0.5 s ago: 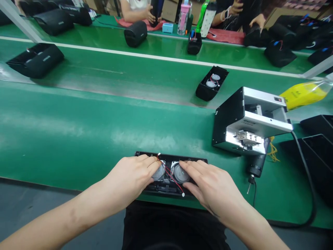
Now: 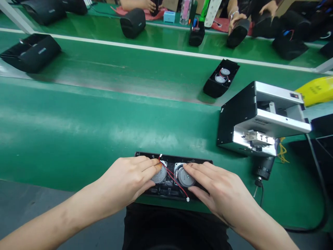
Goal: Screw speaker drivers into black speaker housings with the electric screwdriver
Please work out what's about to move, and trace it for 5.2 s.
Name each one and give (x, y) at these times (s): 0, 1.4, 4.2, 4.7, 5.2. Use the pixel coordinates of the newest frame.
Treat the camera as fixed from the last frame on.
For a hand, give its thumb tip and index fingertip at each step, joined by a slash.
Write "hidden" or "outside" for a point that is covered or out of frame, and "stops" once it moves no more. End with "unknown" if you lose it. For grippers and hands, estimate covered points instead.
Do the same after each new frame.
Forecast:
black electric screwdriver: (264, 165) (264, 165) hidden outside outside
round silver speaker driver: (185, 175) (185, 175) (204, 173) stops
left hand: (154, 180)/(163, 168) (154, 181)/(163, 170) (183, 183)/(203, 168) (198, 178)/(203, 165) (199, 179)/(202, 165)

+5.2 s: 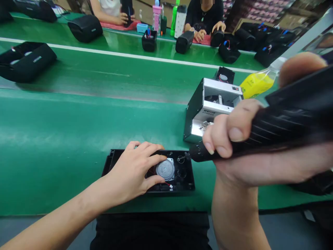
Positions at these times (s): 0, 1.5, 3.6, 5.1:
left hand: (163, 177)/(167, 162) (163, 176)/(167, 159) (148, 192)/(163, 166) (149, 192)/(163, 167)

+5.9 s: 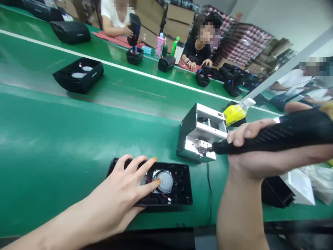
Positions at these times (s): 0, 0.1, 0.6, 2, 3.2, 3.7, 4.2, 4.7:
black electric screwdriver: (276, 135) (284, 129) (287, 131) (201, 123) (250, 132) (304, 119) (296, 122) (322, 130)
left hand: (143, 199)/(161, 183) (149, 201)/(166, 183) (143, 185)/(157, 169) (143, 191)/(152, 173) (140, 189)/(150, 173) (141, 187)/(150, 173) (140, 188)/(149, 172) (143, 188)/(150, 172)
right hand: outside/(282, 102) outside/(277, 104) (332, 137)/(264, 111) (211, 137)/(171, 120) (265, 154)/(202, 119) outside/(266, 108) outside/(262, 111) outside/(279, 112)

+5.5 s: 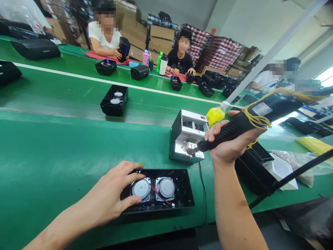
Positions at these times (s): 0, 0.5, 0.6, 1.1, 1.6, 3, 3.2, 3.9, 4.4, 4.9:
black electric screwdriver: (250, 119) (247, 124) (253, 127) (173, 143) (138, 139) (128, 142) (129, 141) (245, 121) (252, 133) (231, 168)
left hand: (139, 195)/(145, 179) (136, 195)/(144, 180) (131, 201)/(141, 185) (126, 216)/(138, 193) (128, 212)/(139, 192) (126, 210)/(140, 190) (124, 212)/(138, 192) (133, 200)/(142, 172) (148, 185)/(157, 174) (160, 193)/(163, 175)
right hand: (282, 130)/(227, 113) (284, 131)/(227, 112) (293, 134)/(231, 112) (215, 123)/(171, 107) (158, 135)/(124, 125) (131, 153)/(117, 145) (144, 145)/(121, 139) (266, 128)/(223, 117) (288, 141)/(231, 115) (260, 170)/(248, 135)

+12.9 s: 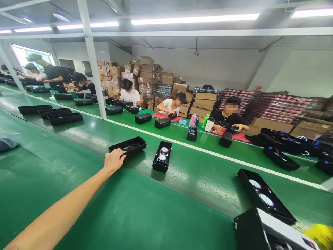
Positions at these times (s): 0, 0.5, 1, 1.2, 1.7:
black speaker housing: (128, 147) (121, 171) (102, 242) stops

